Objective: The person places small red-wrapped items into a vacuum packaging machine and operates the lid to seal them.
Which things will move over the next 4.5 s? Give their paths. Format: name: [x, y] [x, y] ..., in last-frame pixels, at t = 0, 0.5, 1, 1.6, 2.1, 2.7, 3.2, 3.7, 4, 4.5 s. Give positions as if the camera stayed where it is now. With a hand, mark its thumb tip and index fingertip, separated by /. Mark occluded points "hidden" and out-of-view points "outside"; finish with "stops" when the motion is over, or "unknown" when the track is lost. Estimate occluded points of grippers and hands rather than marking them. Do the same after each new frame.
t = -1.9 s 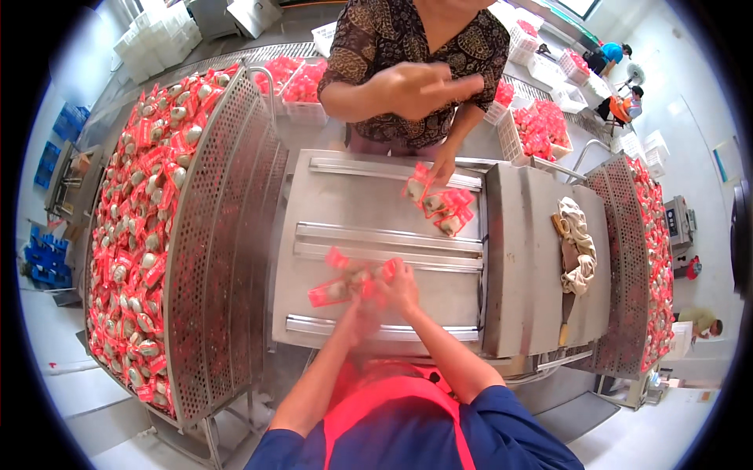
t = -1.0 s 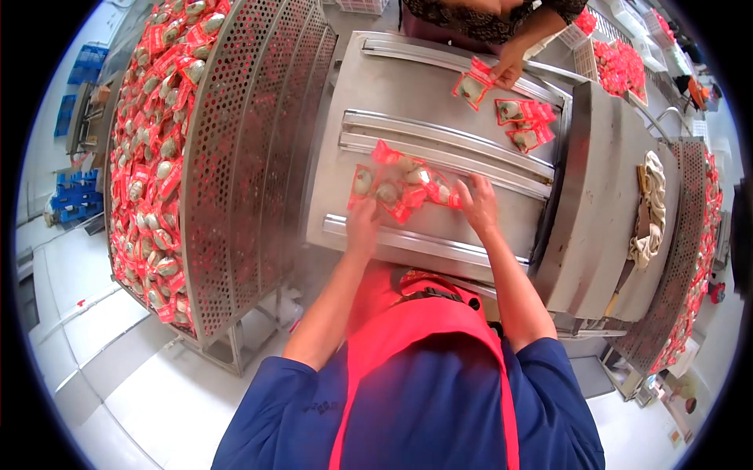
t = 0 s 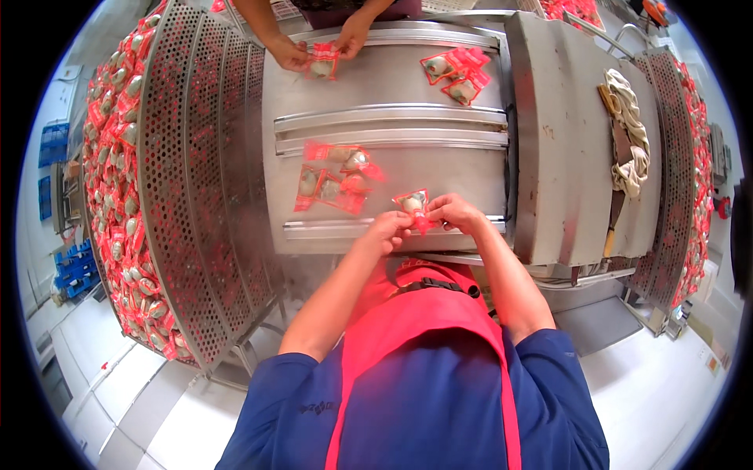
red-wrapped egg packet: [413, 207] [435, 192] [439, 198] [440, 204] [470, 204] [477, 205] stops
red-wrapped egg packet: [360, 163] [360, 163] [360, 163] [360, 163] [360, 163] [360, 163] [393, 183] [403, 183] [410, 186] [415, 193]
left hand: [409, 218]/[410, 218] [421, 205]/[420, 204] [424, 212]/[421, 208] [424, 218]/[421, 214] [453, 212]/[459, 201] [413, 220]/[413, 214] [397, 199]/[400, 189] [403, 191]/[408, 195] [410, 191]/[413, 197] [404, 196]/[406, 201]
right hand: [429, 216]/[428, 215] [451, 204]/[458, 202] [457, 210]/[459, 208] [446, 230]/[450, 239] [473, 227]/[469, 232] [406, 193]/[412, 199] [405, 189]/[409, 195] [419, 193]/[419, 196] [418, 201]/[416, 202] [431, 203]/[431, 204]

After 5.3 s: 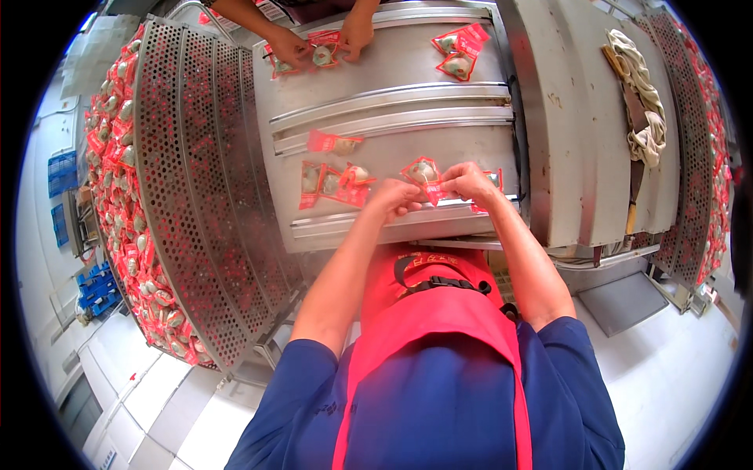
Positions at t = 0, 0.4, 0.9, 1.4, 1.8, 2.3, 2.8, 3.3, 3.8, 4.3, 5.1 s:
red-wrapped egg packet: [424, 176] [424, 178] [426, 182] [429, 175] [424, 187] [425, 191] [449, 190] stops
red-wrapped egg packet: [355, 177] [355, 177] [355, 177] [355, 177] [355, 177] [355, 177] [355, 177] [355, 177] [355, 177] [355, 177] [405, 177]
left hand: [417, 191]/[419, 191] [426, 188]/[428, 190] [419, 189]/[422, 193] [419, 190]/[417, 190] [413, 202]/[412, 199] [412, 205]/[412, 202] [436, 192]/[435, 194] [423, 208]/[423, 209] [423, 227]/[423, 229] [401, 234]/[402, 235] [390, 187]/[394, 193]
right hand: [442, 186]/[441, 185] [436, 195]/[436, 194] [440, 197]/[440, 197] [452, 182]/[451, 179] [453, 192]/[449, 190] [447, 215]/[445, 208] [459, 224]/[460, 223] [489, 213]/[487, 217] [459, 217]/[458, 223] [372, 193]/[379, 181] [427, 185]/[423, 180]

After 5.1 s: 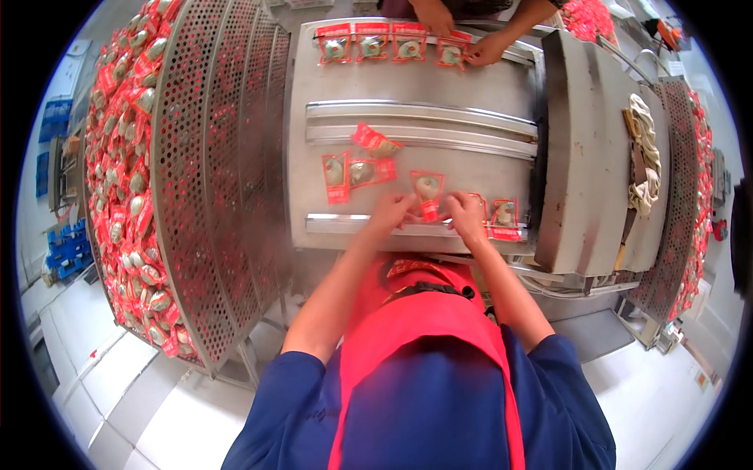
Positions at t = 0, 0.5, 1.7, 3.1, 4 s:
red-wrapped egg packet: [428, 192] [419, 198] [421, 202] [434, 209] [434, 209]
red-wrapped egg packet: [376, 141] [376, 141] [376, 141] [373, 144] [403, 197]
left hand: [412, 199]/[413, 205] [411, 218]/[412, 216] [401, 217]/[396, 217] [396, 212]/[394, 213] [387, 198]/[390, 209]
right hand: [446, 202]/[442, 197] [421, 216]/[420, 217] [441, 211]/[442, 211] [392, 162]/[395, 152] [418, 219]/[417, 214]

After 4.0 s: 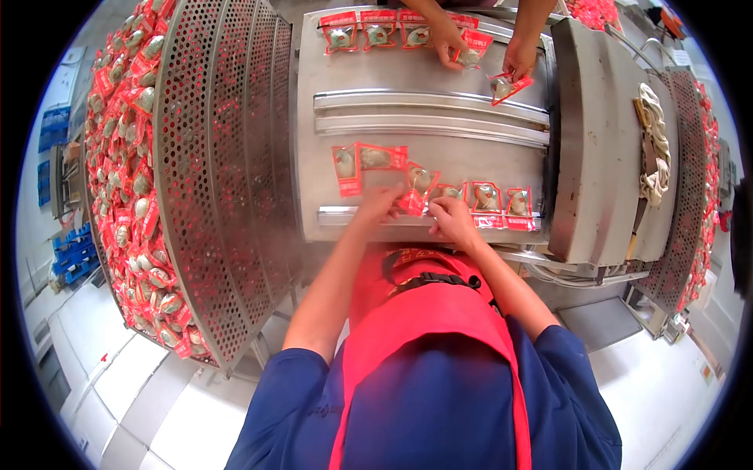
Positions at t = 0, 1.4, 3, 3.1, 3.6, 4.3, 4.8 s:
red-wrapped egg packet: [419, 186] [426, 191] [407, 197] [406, 196] [414, 204] [420, 201] [420, 201]
red-wrapped egg packet: [380, 157] [380, 157] [380, 157] [380, 157] [380, 157] [454, 158] [463, 160]
left hand: [403, 186]/[405, 197] [411, 188]/[412, 199] [386, 203]/[390, 201] [386, 203]/[387, 201] [377, 241]/[373, 240] [344, 181]/[330, 175] [345, 169]/[342, 170]
right hand: [434, 207]/[432, 203] [431, 207]/[434, 208] [427, 199]/[432, 193] [422, 208]/[427, 199] [420, 211]/[420, 207] [471, 166]/[469, 166] [377, 170]/[377, 171]

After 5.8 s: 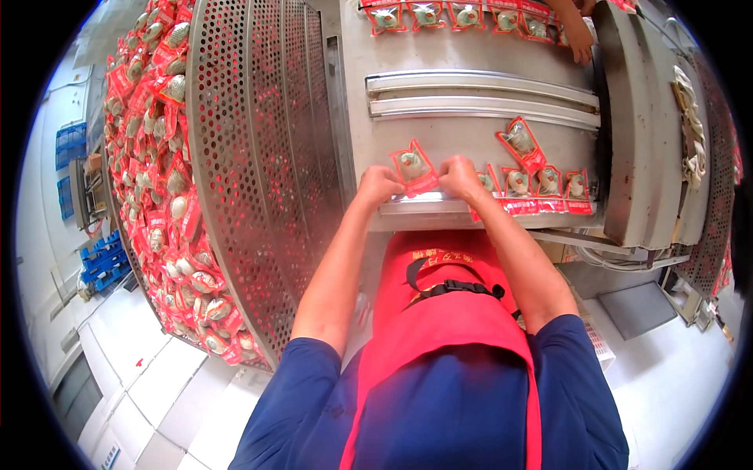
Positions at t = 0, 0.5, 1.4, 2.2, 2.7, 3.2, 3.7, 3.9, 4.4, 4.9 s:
red-wrapped egg packet: [413, 167] [400, 181] stops
red-wrapped egg packet: [522, 142] [522, 142] [522, 142] [522, 142] [522, 142] [522, 142] [522, 142] [522, 142] [520, 143] [485, 159]
left hand: [401, 188]/[398, 185] [382, 196]/[384, 192] [443, 212]/[438, 204] [463, 198]/[462, 180] [468, 197]/[465, 178] [469, 193]/[466, 177] [474, 191]/[472, 176] [478, 192]/[475, 177] [472, 202]/[471, 195] [458, 179]/[461, 185]
right hand: [441, 177]/[440, 176] [420, 180]/[421, 174] [552, 156]/[555, 157] [587, 195]/[590, 185] [586, 193]/[591, 185] [546, 206]/[543, 211] [526, 208]/[522, 215] [529, 210]/[525, 214] [541, 142]/[545, 143] [500, 154]/[500, 162]

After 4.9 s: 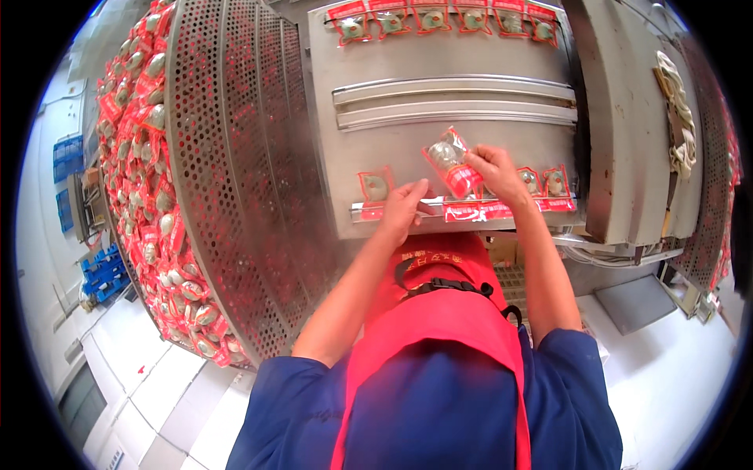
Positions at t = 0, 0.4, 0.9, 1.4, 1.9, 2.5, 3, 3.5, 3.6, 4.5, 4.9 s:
red-wrapped egg packet: [461, 204] [461, 204] [461, 204] [461, 204] [461, 204] [461, 204] [461, 204] [458, 188] [459, 187] stops
red-wrapped egg packet: [452, 163] [428, 177] [420, 169] [415, 177] [412, 182] [414, 187] stops
left hand: [426, 184]/[431, 190] [419, 189]/[418, 192] [408, 191]/[404, 189] [406, 197]/[406, 195] [399, 199]/[400, 198] [397, 208]/[394, 207] [404, 212]/[406, 220] [409, 224]/[410, 232] [412, 223]/[412, 231] [449, 211]/[466, 195] [405, 256]/[403, 252]
right hand: [468, 156]/[468, 165] [443, 170]/[443, 178] [439, 164]/[432, 161] [436, 181]/[433, 176] [432, 180]/[435, 177] [437, 195]/[434, 189] [427, 218]/[427, 215] [450, 216]/[452, 223] [452, 211]/[452, 217] [486, 205]/[480, 214] [552, 208]/[557, 205]

